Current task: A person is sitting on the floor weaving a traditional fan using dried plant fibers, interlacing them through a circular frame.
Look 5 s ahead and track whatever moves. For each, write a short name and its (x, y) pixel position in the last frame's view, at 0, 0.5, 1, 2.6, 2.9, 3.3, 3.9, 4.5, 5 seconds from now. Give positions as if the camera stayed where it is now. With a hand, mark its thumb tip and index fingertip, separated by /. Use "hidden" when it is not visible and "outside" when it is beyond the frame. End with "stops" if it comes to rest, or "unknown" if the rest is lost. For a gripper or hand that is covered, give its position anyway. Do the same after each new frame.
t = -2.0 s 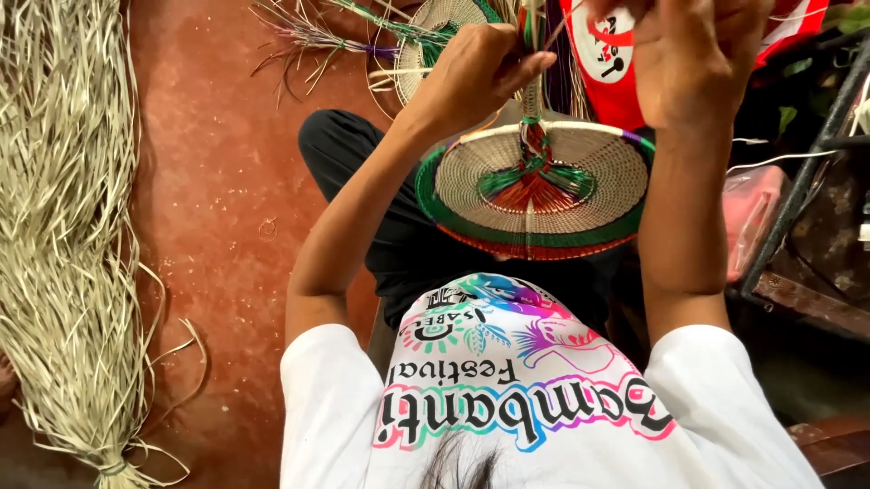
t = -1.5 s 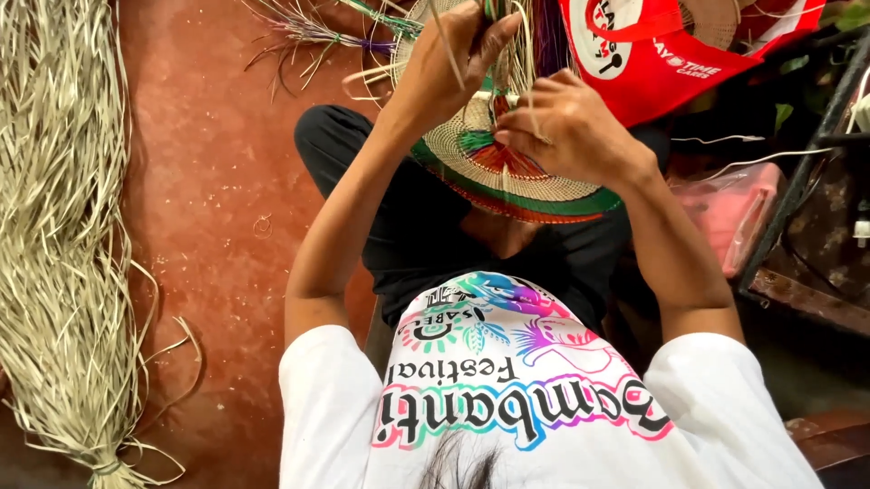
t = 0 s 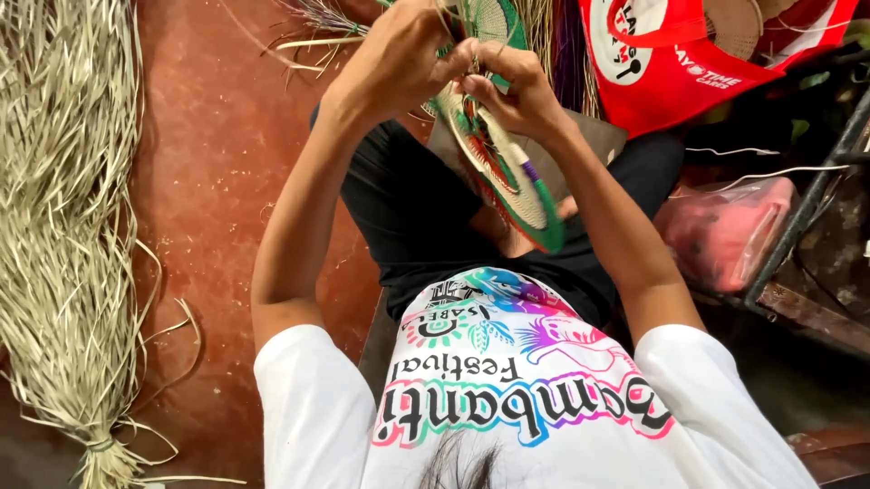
round woven fan with green rim and orange trim: (489, 156) (518, 172) (531, 164) (534, 167) (532, 167) (532, 167) (535, 146) (494, 145) (497, 150)
left hand: (468, 49)/(444, 51) (514, 53)/(508, 51) (518, 44)/(504, 57) (535, 56)/(510, 74) (525, 46)/(508, 71) (535, 48)/(504, 69) (550, 27)/(528, 50) (498, 42)/(493, 37) (500, 55)/(490, 67)
right hand: (462, 82)/(457, 77) (497, 74)/(519, 84) (564, 88)/(536, 62) (538, 18)/(548, 18) (539, 53)/(534, 54) (551, 76)/(551, 53) (684, 6)/(702, 51) (512, 115)/(508, 98) (509, 14)/outside

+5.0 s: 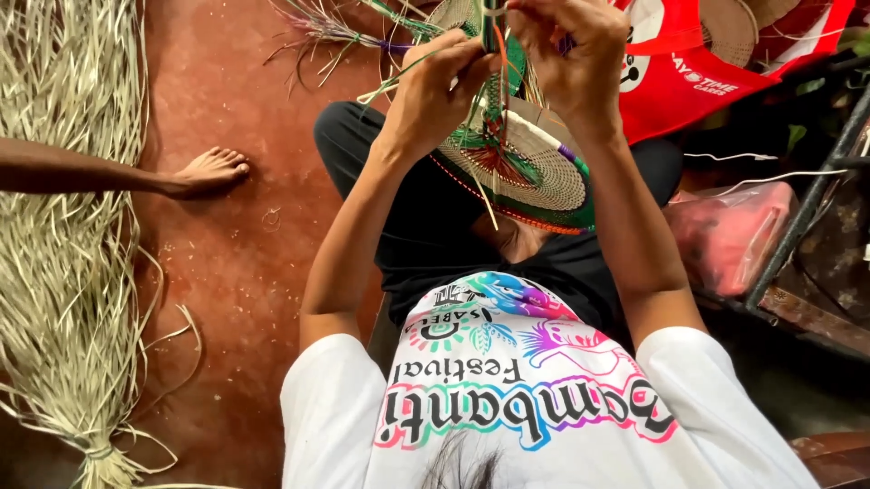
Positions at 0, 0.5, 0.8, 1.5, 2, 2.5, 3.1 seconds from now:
round woven fan with green rim and orange trim: (496, 152) (493, 150) (495, 151) (500, 161) (496, 151) (525, 105) (524, 139)
left hand: (499, 58)/(489, 70) (503, 66)/(468, 75) (508, 76)/(473, 79) (493, 68)/(472, 80) (501, 64)/(472, 63) (527, 43)/(518, 38) (526, 40)/(529, 21)
right hand: (507, 17)/outside (511, 90)/(513, 87) (517, 64)/(515, 68) (512, 46)/(520, 40) (505, 68)/(518, 58) (568, 26)/(564, 12) (520, 77)/(534, 72)

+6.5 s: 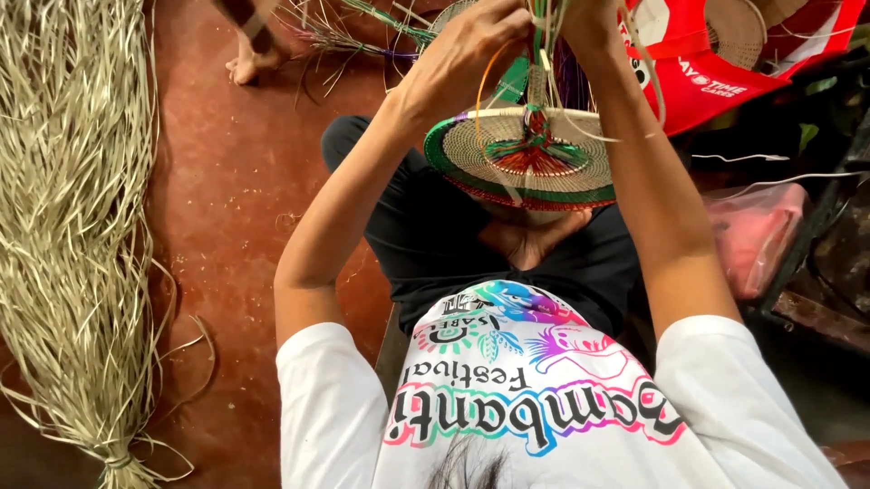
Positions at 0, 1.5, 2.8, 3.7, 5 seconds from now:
round woven fan with green rim and orange trim: (534, 149) (531, 152) (522, 159) (517, 160) (515, 159)
left hand: (530, 47)/(534, 37) (526, 67)/(521, 61) (512, 75)/(483, 93) (500, 77)/(477, 92) (504, 72)/(464, 78)

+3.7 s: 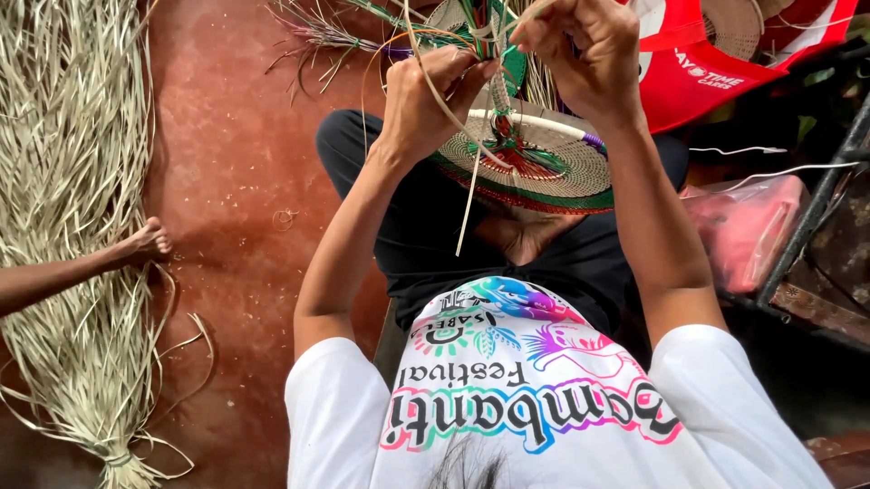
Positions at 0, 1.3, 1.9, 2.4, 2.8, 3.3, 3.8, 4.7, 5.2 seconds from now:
round woven fan with green rim and orange trim: (511, 152) (509, 151) (507, 155) (501, 153) (501, 153) (499, 157) (499, 166) (519, 164) (529, 180)
left hand: (492, 67)/(470, 83) (496, 62)/(456, 68) (493, 69)/(463, 78) (475, 61)/(455, 66) (471, 58)/(450, 69) (477, 67)/(442, 82) (479, 74)/(458, 75) (476, 49)/(471, 46) (514, 65)/(517, 48)
right hand: (523, 28)/(526, 28) (516, 119)/(519, 117) (515, 44)/(511, 33) (513, 70)/(514, 66) (508, 123)/(506, 115) (507, 45)/(499, 47) (488, 62)/(489, 62) (473, 96)/(515, 93) (507, 108)/(536, 99)

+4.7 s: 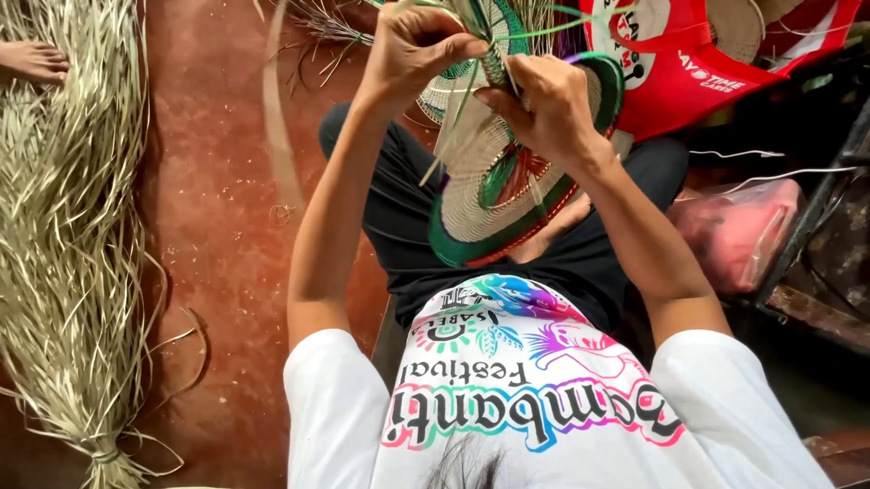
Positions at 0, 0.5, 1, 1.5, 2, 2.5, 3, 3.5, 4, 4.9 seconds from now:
round woven fan with green rim and orange trim: (519, 163) (530, 179) (533, 184) (526, 180) (523, 167) (528, 129) (520, 142) (513, 147) (511, 149) (511, 141)
left hand: (478, 47)/(474, 43) (517, 64)/(520, 46) (527, 71)/(527, 66) (524, 66)/(519, 63) (520, 46)/(511, 60) (561, 49)/(574, 26) (539, 58)/(534, 45) (530, 51)/(508, 62) (496, 53)/(514, 50) (517, 65)/(520, 43)
right hand: (475, 93)/(517, 92) (509, 106)/(537, 98) (543, 44)/(543, 43) (550, 91)/(533, 76) (560, 36)/(560, 14) (553, 67)/(572, 58) (531, 75)/(550, 76) (512, 71)/(529, 72) (506, 76)/(517, 70) (507, 66)/(515, 68)

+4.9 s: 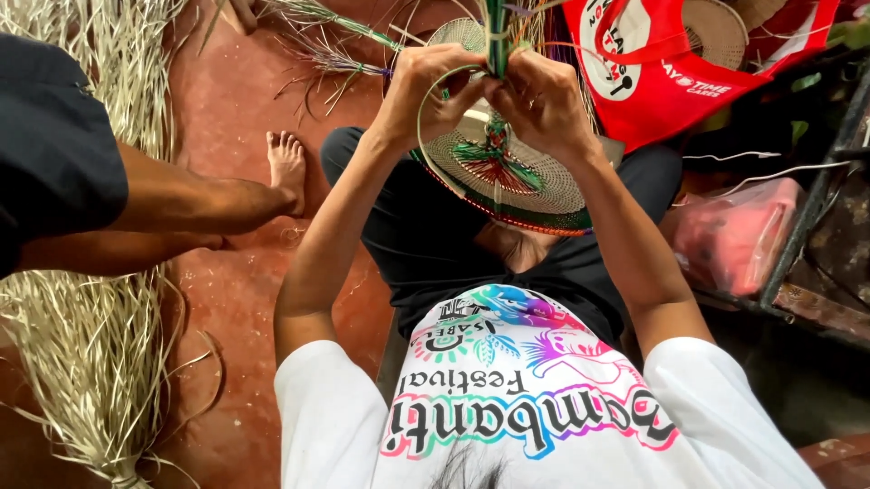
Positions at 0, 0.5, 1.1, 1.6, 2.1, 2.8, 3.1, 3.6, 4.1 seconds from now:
left hand: (497, 90)/(498, 70) (494, 86)/(492, 80) (488, 77)/(463, 83) (489, 85)/(459, 97) (467, 75)/(448, 93) (467, 78)/(449, 88) (462, 78)/(463, 80) (478, 89)/(447, 97) (461, 89)/(444, 93)
right hand: (489, 91)/(497, 92) (506, 69)/(509, 55) (484, 118)/(502, 97) (550, 55)/(518, 54) (489, 62)/(494, 57) (476, 103)/(481, 94) (471, 112)/(478, 94) (502, 64)/(480, 53) (465, 112)/(460, 84)

